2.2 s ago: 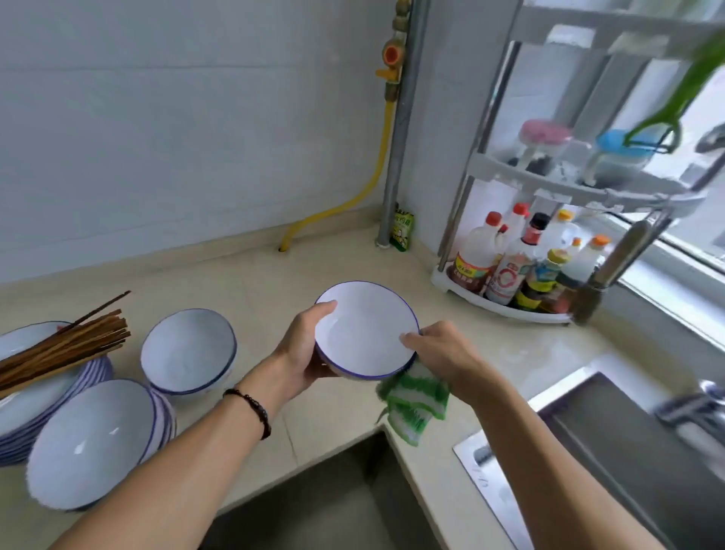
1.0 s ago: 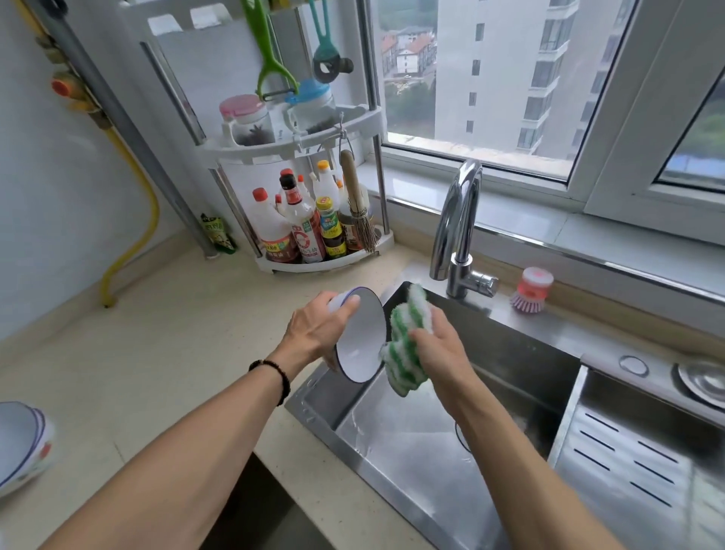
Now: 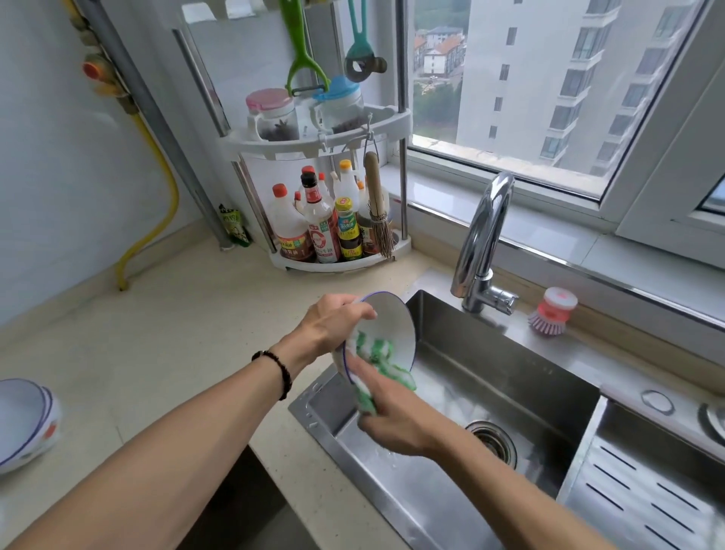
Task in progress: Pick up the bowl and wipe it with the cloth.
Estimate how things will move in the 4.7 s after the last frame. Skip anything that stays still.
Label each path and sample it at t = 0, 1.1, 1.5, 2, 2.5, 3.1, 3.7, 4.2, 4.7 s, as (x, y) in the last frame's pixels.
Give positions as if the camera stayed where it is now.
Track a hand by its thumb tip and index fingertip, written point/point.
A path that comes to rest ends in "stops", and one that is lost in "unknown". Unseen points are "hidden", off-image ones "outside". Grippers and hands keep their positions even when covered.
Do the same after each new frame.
white bowl with blue rim: (379, 335) (401, 304) (403, 311) (407, 303) (407, 287) (396, 307) (386, 324) (390, 300) (385, 305)
green and white striped cloth: (378, 363) (395, 334) (399, 340) (418, 329) (402, 314) (416, 319) (399, 318) (400, 317) (377, 329)
left hand: (376, 310)/(363, 324) (391, 302)/(386, 283) (382, 289)/(381, 300) (391, 283)/(379, 303) (401, 287)/(381, 268) (381, 290)/(380, 299) (384, 296)/(381, 304) (374, 286)/(374, 280) (372, 282)/(372, 284)
right hand: (373, 408)/(342, 347) (382, 357)/(373, 340) (396, 379)/(356, 332) (391, 371)/(367, 343) (398, 350)/(391, 343) (397, 370)/(364, 328) (413, 366)/(376, 340) (405, 364)/(361, 329) (384, 378)/(336, 334)

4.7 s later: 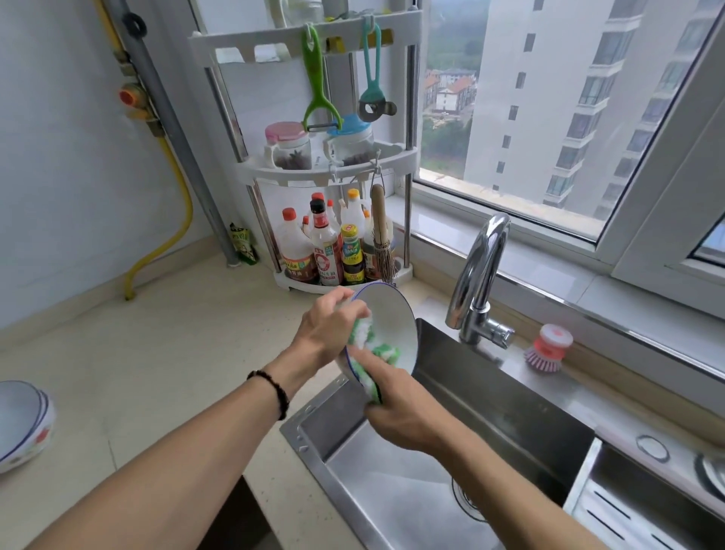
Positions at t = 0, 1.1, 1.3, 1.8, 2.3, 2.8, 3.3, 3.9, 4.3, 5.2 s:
white bowl with blue rim: (381, 331) (377, 330) (365, 343) (373, 329) (359, 368) (377, 344) (364, 374) (359, 371) (370, 369) (357, 369)
green and white striped cloth: (372, 354) (379, 346) (382, 342) (392, 342) (377, 328) (378, 363) (403, 347) (374, 365) (398, 374) (420, 398)
left hand: (370, 308)/(370, 310) (360, 304)/(359, 313) (364, 307)/(366, 315) (354, 313)/(362, 299) (344, 333)/(355, 343) (353, 293)/(337, 282) (349, 408)/(342, 391) (378, 381)/(376, 374) (388, 382)/(384, 371) (364, 382)/(369, 361)
right hand: (376, 404)/(332, 356) (373, 402)/(332, 362) (388, 386)/(362, 370) (386, 397)/(354, 357) (408, 395)/(358, 342) (407, 396)/(382, 382) (400, 366)/(400, 330) (377, 331)/(365, 311) (400, 311)/(373, 316) (395, 309)/(382, 334)

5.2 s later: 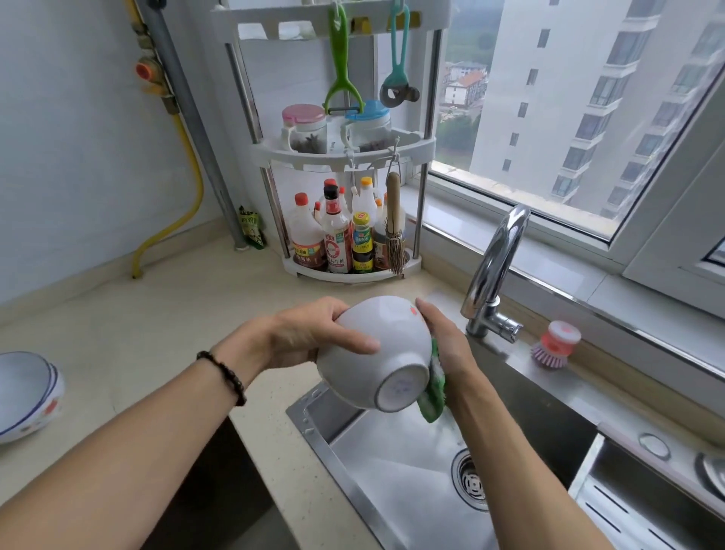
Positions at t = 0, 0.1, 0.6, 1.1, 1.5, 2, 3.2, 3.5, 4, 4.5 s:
white bowl with blue rim: (375, 353) (365, 356) (366, 337) (389, 338) (369, 369) (373, 332) (384, 324) (378, 332) (370, 348) (370, 323)
green and white striped cloth: (432, 386) (423, 377) (386, 327) (416, 373) (425, 380) (392, 332) (411, 345) (404, 346) (427, 373) (393, 348)
left hand: (385, 365)/(385, 346) (392, 364)/(385, 341) (395, 331)/(388, 322) (404, 353)/(402, 326) (397, 378)/(393, 354) (395, 345)/(394, 324) (404, 343)/(405, 313) (404, 350)/(401, 321) (394, 356)/(393, 333) (390, 344)/(386, 326)
right hand: (411, 296)/(395, 321) (398, 285)/(391, 323) (385, 289)/(369, 271) (424, 296)/(386, 314) (394, 292)/(395, 321) (394, 286)/(376, 275) (416, 276)/(392, 271) (396, 282)/(382, 277) (403, 288)/(394, 311) (391, 278)/(369, 279)

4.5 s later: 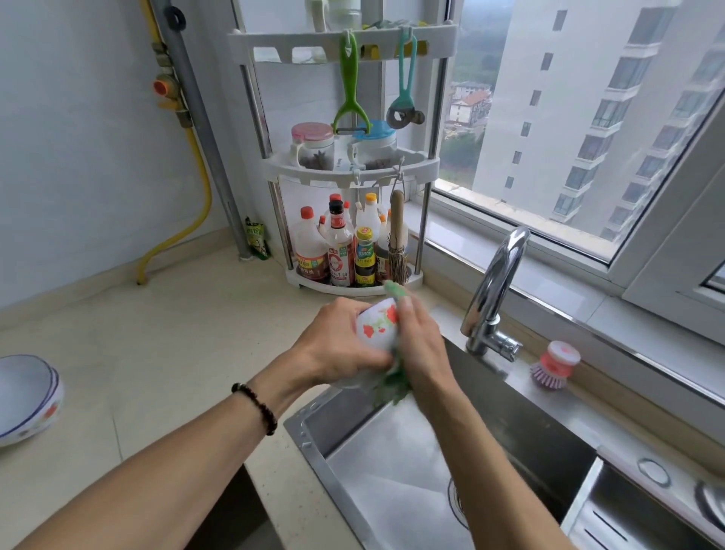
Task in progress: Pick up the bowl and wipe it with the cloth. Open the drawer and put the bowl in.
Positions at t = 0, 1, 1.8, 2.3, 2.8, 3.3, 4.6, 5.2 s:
white bowl with blue rim: (372, 338) (361, 337) (336, 331) (253, 378) outside outside outside outside
green and white striped cloth: (393, 363) (395, 348) (370, 348) (302, 377) (121, 488) outside outside outside
left hand: (391, 359)/(387, 341) (375, 306)/(354, 302) (365, 301)/(337, 301) (301, 362)/(292, 354) (72, 412)/(67, 416) outside outside outside
right hand: (393, 294)/(372, 294) (398, 294)/(380, 279) (380, 276)/(361, 273) (281, 319)/(262, 308) (137, 429)/(146, 401) outside outside outside

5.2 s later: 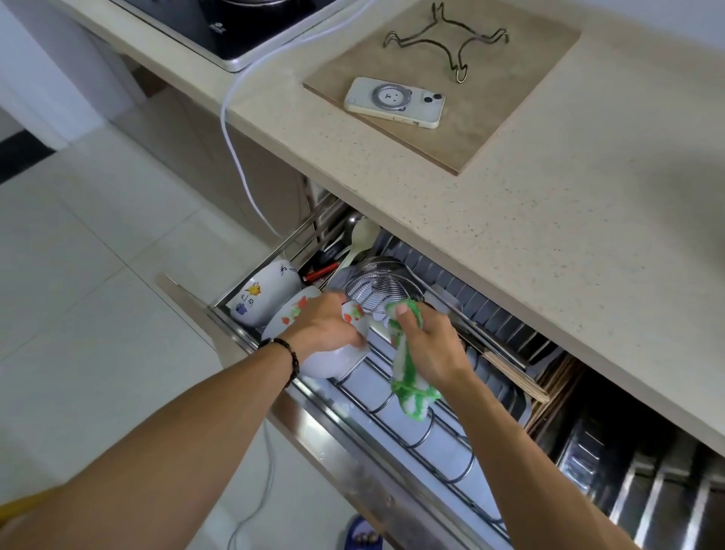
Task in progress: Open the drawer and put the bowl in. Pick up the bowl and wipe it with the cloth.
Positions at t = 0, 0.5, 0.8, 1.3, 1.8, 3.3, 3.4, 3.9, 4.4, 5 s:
white bowl with blue rim: (336, 340) (334, 348) (336, 366) hidden hidden hidden hidden hidden hidden hidden
green and white striped cloth: (410, 365) (417, 370) (444, 355) outside hidden outside outside hidden hidden hidden
left hand: (368, 339)/(355, 316) (344, 341)/(331, 333) (408, 326)/(416, 322) outside unknown
right hand: (399, 300)/(399, 327) (402, 303)/(399, 333) (457, 286)/(437, 311) outside unknown

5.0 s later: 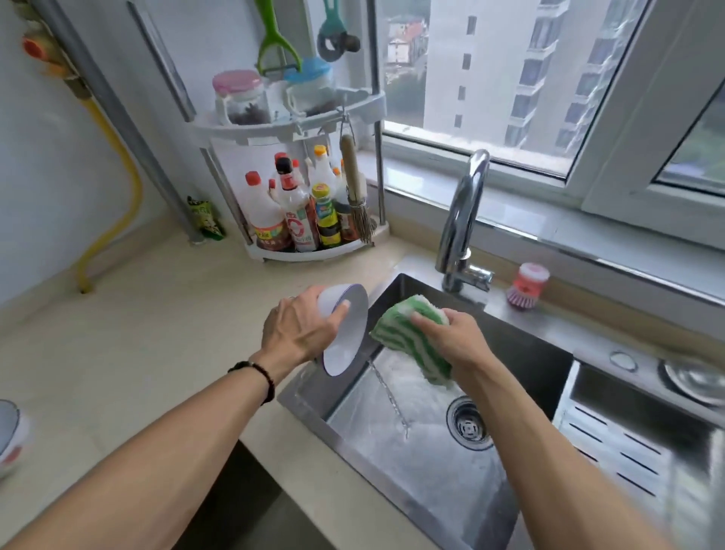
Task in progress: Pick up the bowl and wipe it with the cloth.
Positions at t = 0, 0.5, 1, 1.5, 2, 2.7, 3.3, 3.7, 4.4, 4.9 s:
green and white striped cloth: (413, 335) (348, 336) (348, 328) (341, 328) (330, 329) (329, 298) (329, 299) (328, 298) (297, 306) (310, 299)
white bowl with blue rim: (344, 329) (367, 320) (344, 316) (345, 310) (336, 316) (324, 285) (319, 287) (317, 289) (300, 288) (299, 293)
left hand: (344, 299)/(330, 297) (361, 281)/(344, 312) (337, 275)/(319, 301) (336, 290)/(328, 298) (327, 290)/(322, 302) (310, 267)/(311, 269) (309, 266)/(314, 265) (309, 265)/(312, 265) (286, 269)/(294, 264) (288, 269)/(295, 276)
right hand: (406, 316)/(412, 325) (330, 388)/(324, 326) (351, 385)/(327, 346) (304, 404)/(301, 330) (341, 387)/(307, 345) (348, 349)/(305, 305) (347, 347)/(307, 296) (341, 346)/(307, 312) (315, 358)/(261, 312) (331, 349)/(284, 300)

